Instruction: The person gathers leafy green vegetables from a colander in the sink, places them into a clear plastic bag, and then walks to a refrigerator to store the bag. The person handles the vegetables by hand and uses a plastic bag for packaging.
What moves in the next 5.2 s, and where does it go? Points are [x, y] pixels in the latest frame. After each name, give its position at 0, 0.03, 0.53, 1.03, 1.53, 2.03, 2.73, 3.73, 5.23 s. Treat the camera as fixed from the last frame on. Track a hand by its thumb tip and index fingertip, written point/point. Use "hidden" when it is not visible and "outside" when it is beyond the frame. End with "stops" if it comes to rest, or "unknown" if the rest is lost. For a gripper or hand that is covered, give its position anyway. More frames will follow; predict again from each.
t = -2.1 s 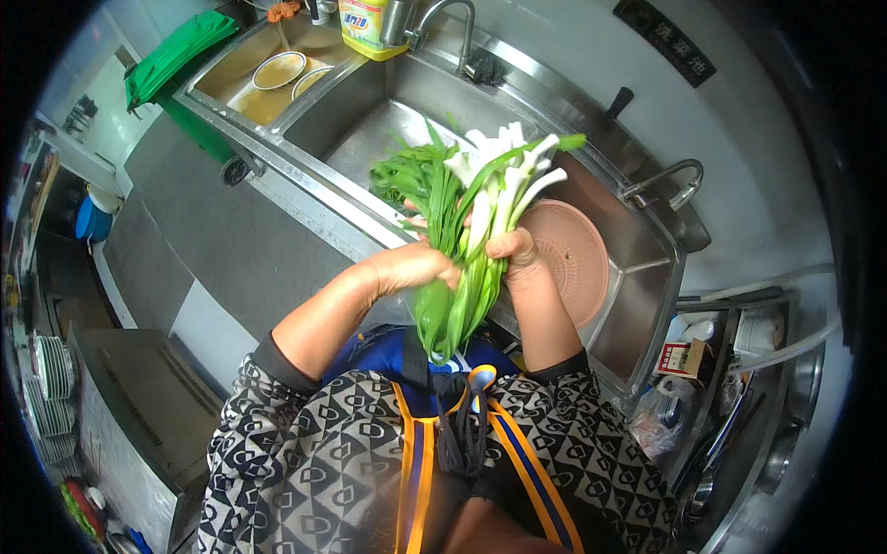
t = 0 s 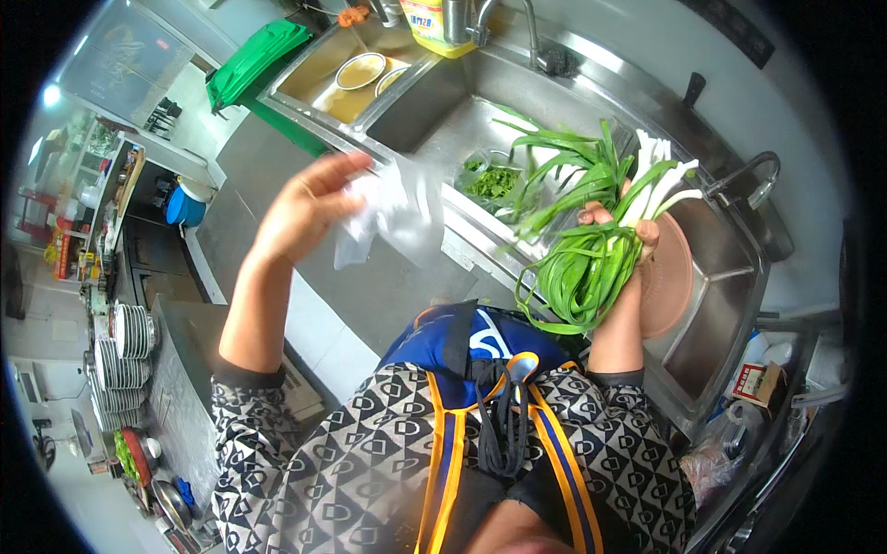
bunch of green garlic stalks: [599, 229] [598, 229] [609, 232] [611, 230] [512, 212] [560, 196] [554, 191] [545, 197] [541, 211]
clear plastic bag: [392, 212] [396, 229] [358, 247] [347, 201] [401, 248] [460, 194] [481, 187] [467, 204] [432, 204]
left hand: [352, 198]/[355, 152] [372, 225]/[381, 181] [311, 206]/[323, 210] [286, 176]/[308, 162] [455, 158]/[462, 170] [410, 245]/[430, 231] [454, 257]/[474, 238] [462, 267]/[464, 250] [401, 215]/[409, 223]
right hand: [645, 229]/[623, 180] [645, 229]/[623, 182] [659, 235]/[633, 190] [654, 237]/[628, 201] [530, 222]/[487, 182] [592, 162]/[553, 144] [590, 159]/[571, 158] [575, 161]/[560, 162] [563, 175]/[548, 176]

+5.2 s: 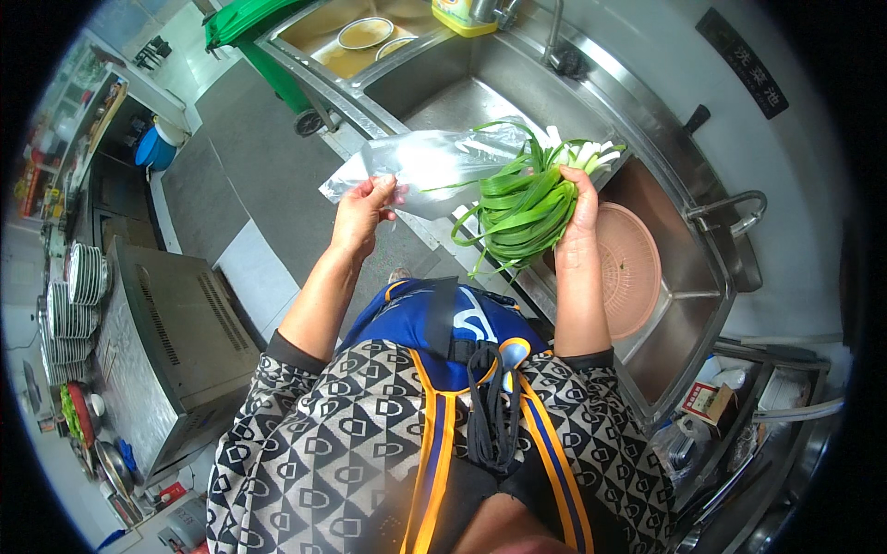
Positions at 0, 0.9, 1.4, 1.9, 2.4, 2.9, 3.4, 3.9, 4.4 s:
bunch of green garlic stalks: [535, 197] [469, 196] [463, 196] [512, 177] [497, 181] [508, 179] [542, 184] [584, 159] [502, 170]
clear plastic bag: [427, 169] [397, 174] [399, 172] [444, 164] [424, 164] [443, 168] [434, 183] [392, 139] [457, 259]
left hand: [393, 175]/[398, 185] [437, 170]/[439, 179] [448, 172]/[453, 176] [399, 168]/[407, 162] [432, 167]/[408, 183] [397, 157]/[403, 164] [374, 188]/[370, 179] [381, 139]/[398, 153] [424, 224]/[457, 216]
right hand: [563, 166]/[548, 165] [464, 201]/[458, 176] [463, 216]/[456, 183] [516, 182]/[516, 148] [495, 194]/[489, 157] [505, 180]/[496, 158] [555, 172]/[544, 165] [608, 164]/[611, 129] [544, 149]/[524, 147]

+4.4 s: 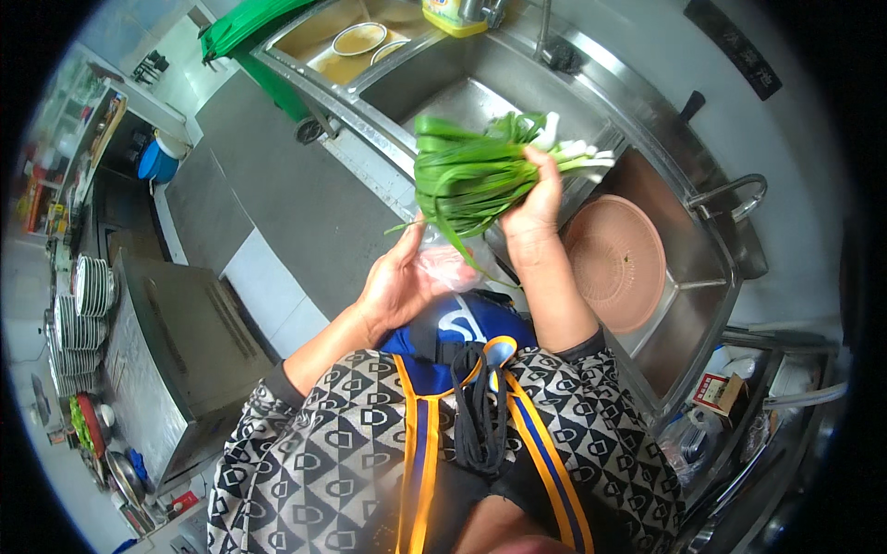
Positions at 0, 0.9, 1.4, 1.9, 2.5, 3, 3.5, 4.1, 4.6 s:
bunch of green garlic stalks: [492, 169] [455, 246] [455, 235] [456, 221] [416, 246] [456, 215] [436, 215] [452, 208] [452, 209]
clear plastic bag: [450, 260] [405, 262] [402, 266] [394, 240] [382, 223] [393, 256] [402, 247] [397, 257] [422, 279]
left hand: [415, 226]/[449, 217] [366, 272]/[367, 266] [383, 267]/[367, 247] [365, 208]/[380, 204] [361, 187]/[384, 204] [350, 226]/[376, 233] [372, 205]/[397, 201] [369, 242]/[368, 253] [417, 224]/[418, 239]
right hand: [533, 145]/[513, 144] [435, 272]/[438, 264] [431, 272]/[436, 239] [443, 270]/[455, 232] [425, 277]/[417, 261] [437, 250]/[441, 214] [437, 263]/[432, 232] [457, 251]/[448, 217] [454, 251]/[450, 240]

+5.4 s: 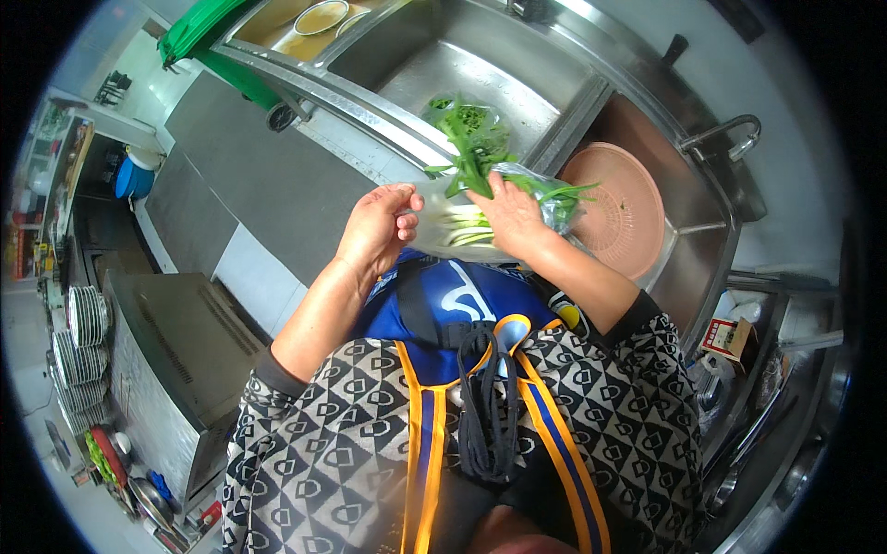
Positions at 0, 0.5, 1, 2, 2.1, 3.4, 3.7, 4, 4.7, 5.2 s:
bunch of green garlic stalks: [481, 201] [485, 199] [488, 209] [501, 178] [507, 175] [482, 184] [487, 175] [481, 185] [491, 142] [460, 133]
clear plastic bag: [464, 222] [463, 217] [496, 212] [512, 180] [516, 179] [488, 185] [497, 176] [484, 186] [500, 135] [464, 131]
left hand: [407, 189]/[412, 192] [408, 176]/[416, 179] [457, 180]/[461, 190] [422, 166]/[434, 167] [418, 165]/[426, 166] [415, 159]/[424, 161] [418, 158]/[426, 160] [414, 157]/[422, 159] [401, 89]/[409, 99] [391, 92]/[402, 95]
right hand: [492, 223]/[473, 192] [487, 168]/[502, 149] [452, 179]/[451, 162] [466, 202]/[458, 189] [464, 206]/[458, 191] [501, 142]/[505, 134] [476, 204]/[453, 191] [537, 158]/[545, 150] [638, 88]/[626, 75] [522, 79]/[506, 60]

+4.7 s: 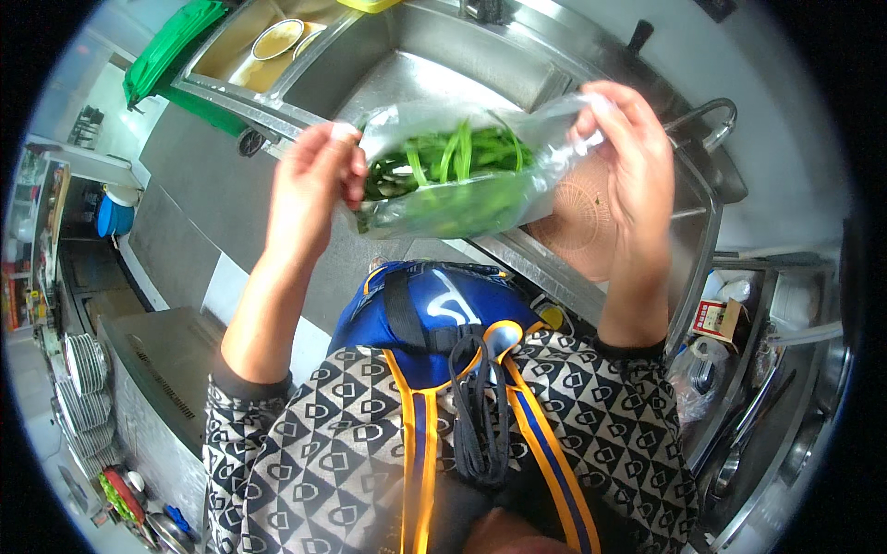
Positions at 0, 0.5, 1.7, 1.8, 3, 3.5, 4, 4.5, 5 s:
bunch of green garlic stalks: [446, 177] [415, 172] [396, 121] [388, 141] [182, 219] [173, 272] [151, 289] [97, 274] [86, 199]
clear plastic bag: [455, 169] [419, 169] [398, 120] [390, 141] [176, 220] [168, 273] [148, 289] [97, 272] [86, 198]
small bag of leafy herbs: [421, 134] [421, 134] hidden hidden [451, 157] [458, 123] [270, 127] [110, 219] [99, 161]
left hand: [353, 133]/[363, 140] [344, 138]/[356, 136] [381, 66]/[382, 59] [375, 85]/[378, 79] [141, 241]/[144, 239] [144, 280]/[145, 277] [124, 299]/[128, 298] [110, 248]/[102, 249] [96, 191]/[93, 190]
right hand: [596, 101]/[583, 87] [472, 108]/[454, 90] [390, 43]/[379, 35] [351, 66]/[339, 62] [446, 143]/[460, 145] [492, 80]/[489, 77] [249, 51]/[248, 46] [87, 205]/[88, 205] [71, 202]/[72, 203]

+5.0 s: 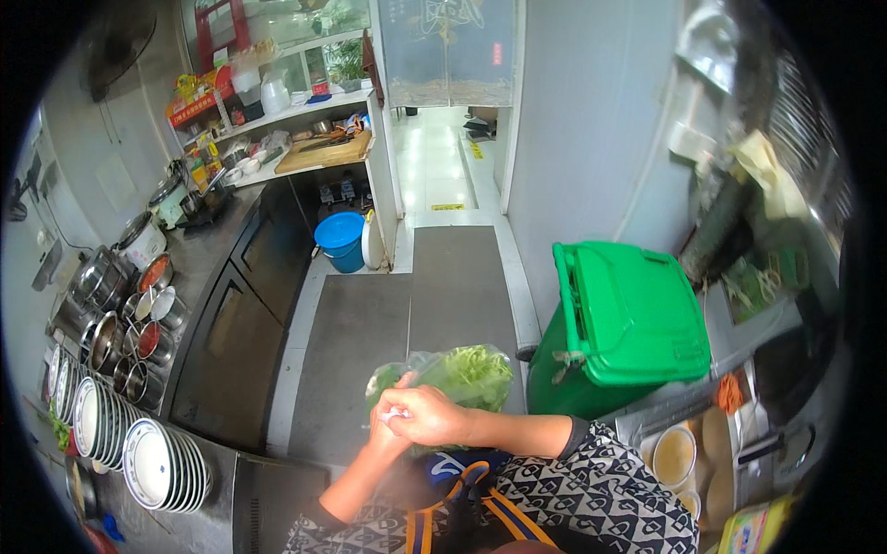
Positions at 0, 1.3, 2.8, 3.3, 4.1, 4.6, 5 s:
bunch of green garlic stalks: [391, 382] [435, 138] [445, 103] [434, 104] [414, 90] [409, 97] [408, 100]
clear plastic bag: [392, 379] [435, 138] [445, 102] [434, 104] [414, 91] [411, 97] [408, 100]
small bag of leafy herbs: [468, 378] [458, 145] [458, 108] [453, 104] [417, 100] [410, 94] [413, 101]
left hand: [426, 414]/[413, 387] [445, 147]/[444, 145] [447, 98]/[447, 97] [429, 100]/[430, 100] [409, 87]/[405, 85] [402, 91]/[396, 95] [408, 96]/[402, 94]
right hand: [387, 416]/[384, 412] [445, 157]/[442, 151] [453, 102]/[451, 105] [458, 96]/[456, 97] [422, 95]/[420, 97] [418, 90]/[417, 88] [417, 97]/[416, 98]

